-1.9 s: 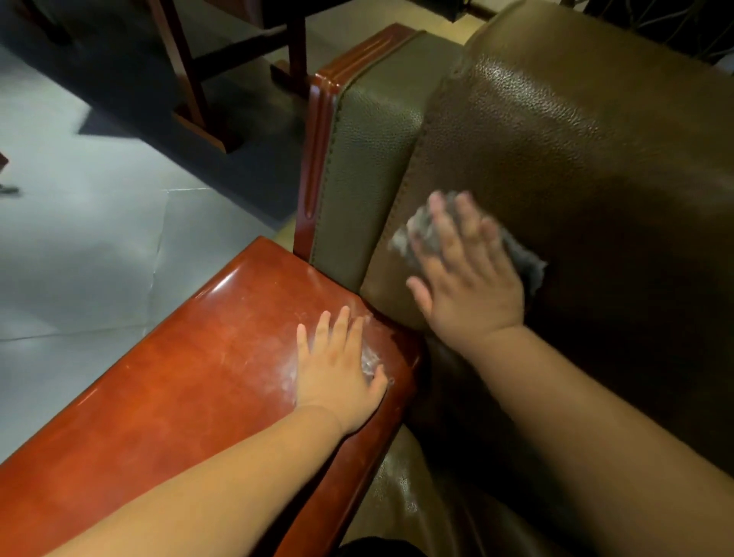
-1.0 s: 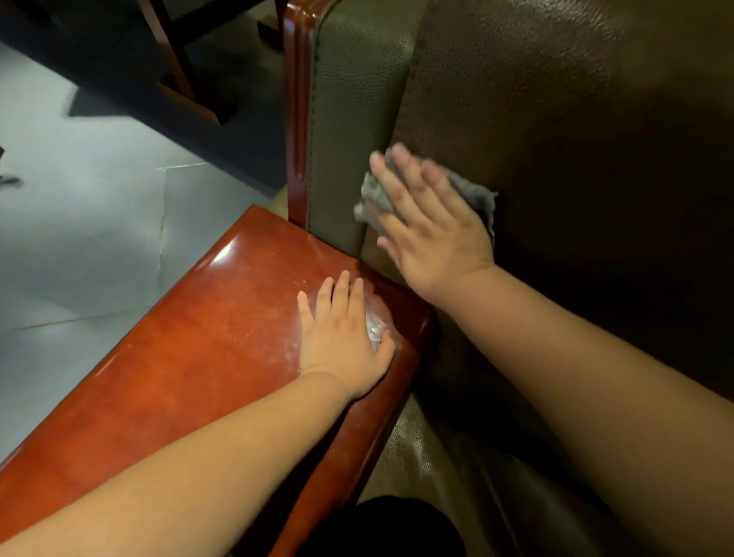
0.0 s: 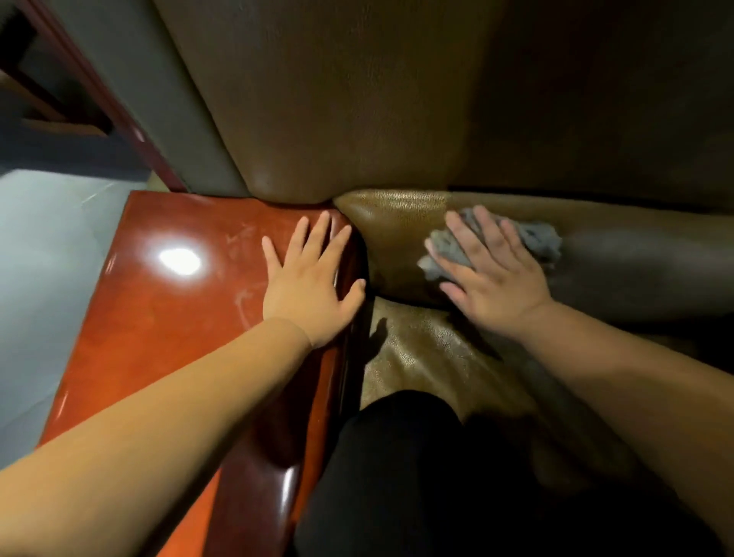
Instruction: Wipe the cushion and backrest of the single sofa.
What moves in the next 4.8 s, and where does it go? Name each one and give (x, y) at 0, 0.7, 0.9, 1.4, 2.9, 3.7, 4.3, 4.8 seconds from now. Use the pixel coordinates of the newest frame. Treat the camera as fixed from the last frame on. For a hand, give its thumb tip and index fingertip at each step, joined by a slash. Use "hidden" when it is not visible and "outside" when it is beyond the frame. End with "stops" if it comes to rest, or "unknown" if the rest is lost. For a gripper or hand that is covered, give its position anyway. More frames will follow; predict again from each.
gray cleaning cloth: (491, 246) (445, 237) (462, 257) (448, 255) (457, 219) (644, 238) (730, 250) outside
left hand: (358, 279)/(340, 224) (352, 281)/(345, 228) (351, 280)/(343, 229) (354, 280)/(345, 229) (350, 283)/(340, 234) (354, 279)/(345, 230) (568, 257)/(618, 219) (580, 266)/(661, 228)
right hand: (447, 277)/(437, 240) (389, 263)/(414, 207) (432, 281)/(423, 250) (408, 283)/(413, 233) (391, 219)/(463, 189) (601, 234)/(675, 213) (688, 241)/outside outside

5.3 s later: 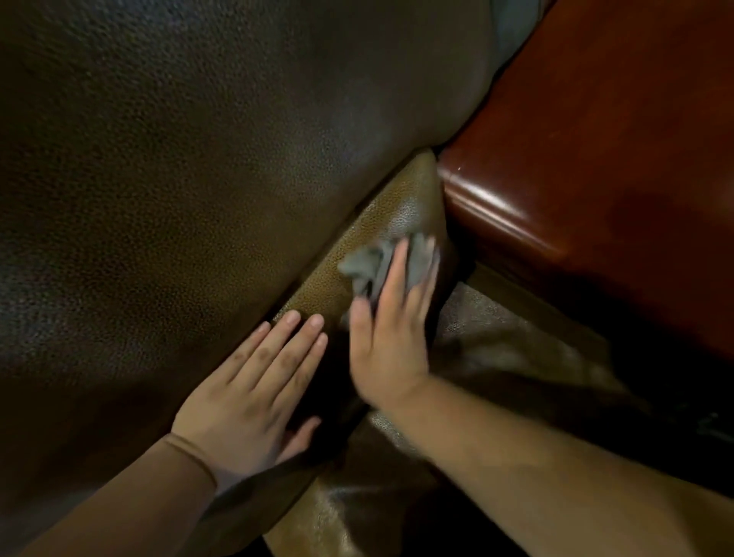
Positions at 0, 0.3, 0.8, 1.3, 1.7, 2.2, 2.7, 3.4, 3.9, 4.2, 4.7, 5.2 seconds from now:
gray cleaning cloth: (388, 269) (440, 251) (443, 256) (405, 334) (404, 314) (359, 360) (334, 395) (303, 457) (299, 429) (246, 495) (374, 276) (332, 281)
left hand: (314, 405)/(312, 326) (314, 404)/(316, 327) (315, 399)/(318, 327) (311, 395)/(316, 323) (253, 455)/(255, 382) (193, 530)/(177, 469) (179, 539)/(151, 484) outside/(124, 532) outside/(124, 533) outside/(122, 531) (287, 426)/(263, 345) (245, 486)/(222, 419)
right hand: (361, 295)/(405, 247) (434, 232)/(461, 241) (426, 250)/(457, 250) (372, 326)/(421, 317) (374, 301)/(420, 307) (324, 338)/(381, 347) (280, 384)/(361, 362) (248, 448)/(318, 428) (268, 393)/(325, 392) (185, 490)/(281, 459) (313, 272)/(374, 223) (264, 337)/(308, 249)

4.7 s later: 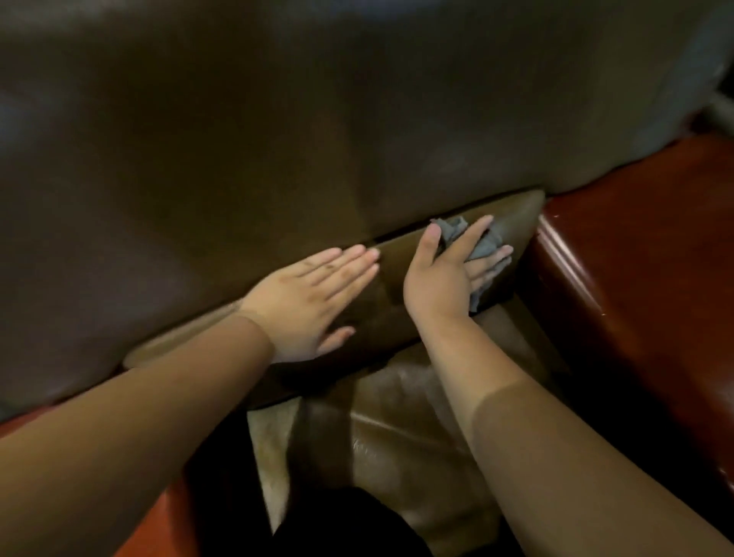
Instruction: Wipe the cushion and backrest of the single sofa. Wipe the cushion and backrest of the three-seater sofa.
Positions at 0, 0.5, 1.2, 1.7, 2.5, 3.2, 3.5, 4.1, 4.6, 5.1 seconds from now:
gray cleaning cloth: (471, 253) (444, 239) (268, 325) (184, 339) (215, 397) outside outside hidden hidden hidden
left hand: (353, 323)/(373, 257) (294, 352)/(310, 293) (170, 421)/(132, 371) (153, 427)/(121, 387) (183, 421)/(129, 389) (204, 468)/(157, 417) outside unknown
right hand: (438, 225)/(487, 218) (376, 251)/(436, 209) (193, 383)/(233, 307) (162, 381)/(116, 368) (181, 405)/(207, 395) (369, 551)/outside outside unknown

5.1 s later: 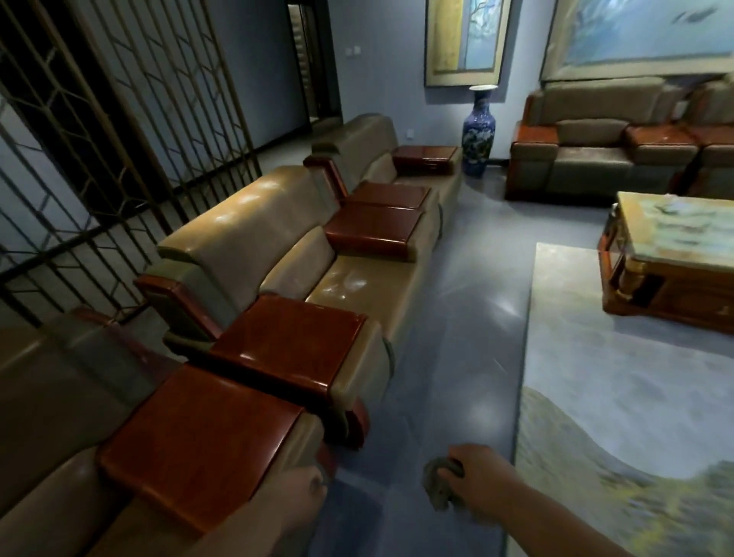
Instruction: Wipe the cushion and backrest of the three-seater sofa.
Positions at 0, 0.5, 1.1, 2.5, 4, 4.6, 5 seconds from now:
gray cleaning cloth: (442, 481) (478, 368) (485, 275) (413, 225) (391, 279) (381, 277) (379, 283)
left hand: (324, 479)/(319, 480) (398, 361)/(396, 365) (411, 277)/(409, 280) (371, 255)/(373, 259) (373, 307)/(361, 307) stops
right hand: (439, 466)/(458, 479) (478, 359)/(490, 367) (483, 269)/(492, 276) (409, 224)/(414, 224) (388, 284)/(380, 280) (386, 277)/(380, 277) (383, 280)/(374, 279)

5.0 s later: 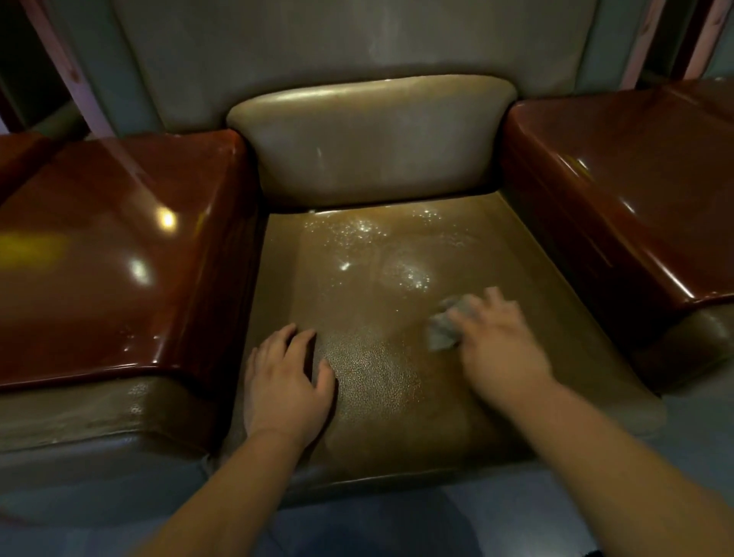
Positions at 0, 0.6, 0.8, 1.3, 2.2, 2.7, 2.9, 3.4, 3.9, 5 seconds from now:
gray cleaning cloth: (451, 325) (411, 314) (280, 386) (240, 412) (230, 438) (355, 357) (466, 305) (477, 375) (500, 301) (409, 242)
left hand: (324, 358)/(310, 328) (314, 368)/(302, 327) (296, 420)/(272, 360) (283, 499)/(261, 438) (232, 500)/(235, 477) (330, 333)/(312, 311) (344, 335)/(324, 307) (341, 336)/(324, 307) (341, 338)/(325, 307) (336, 329)/(299, 298)
right hand: (466, 332)/(452, 302) (401, 323)/(408, 299) (264, 432)/(267, 382) (245, 413)/(230, 392) (240, 483)/(225, 448) (357, 385)/(338, 349) (486, 324)/(471, 291) (503, 393)/(483, 350) (508, 308)/(507, 287) (402, 241)/(409, 228)

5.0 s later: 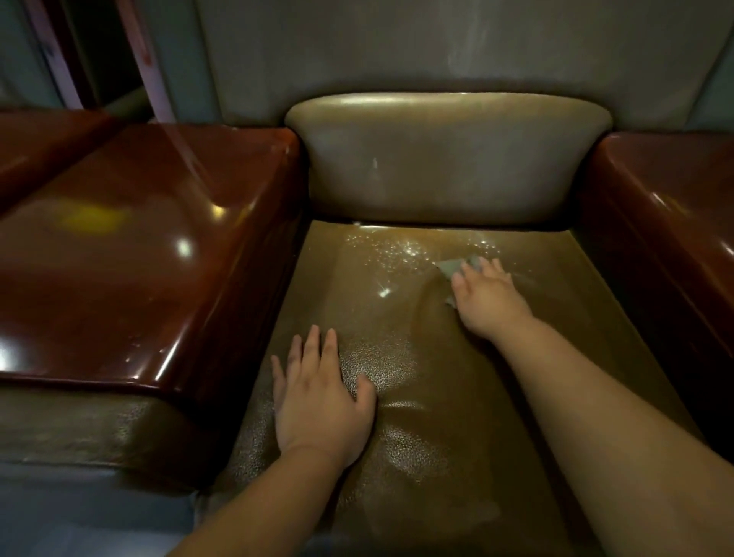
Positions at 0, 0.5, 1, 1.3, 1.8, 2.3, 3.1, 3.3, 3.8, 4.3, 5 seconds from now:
gray cleaning cloth: (461, 276) (391, 264) (511, 298) (488, 349) (524, 278) (534, 250) (491, 247) (529, 238) (530, 238) (515, 236) (432, 240)
left hand: (364, 367)/(328, 321) (359, 368)/(310, 322) (363, 366)/(333, 321) (402, 346)/(373, 300) (448, 313)/(431, 272) (443, 303)/(429, 266) (432, 265)/(409, 240) (433, 266)/(410, 239) (433, 264)/(409, 235) (432, 264)/(405, 237) (349, 269)/(327, 243)
right hand: (455, 274)/(464, 259) (390, 268)/(392, 250) (509, 307)/(513, 286) (493, 364)/(490, 326) (526, 276)/(532, 263) (524, 257)/(527, 249) (486, 244)/(490, 238) (540, 220)/(557, 228) (516, 229)/(545, 227) (516, 238)/(518, 237) (429, 233)/(439, 230)

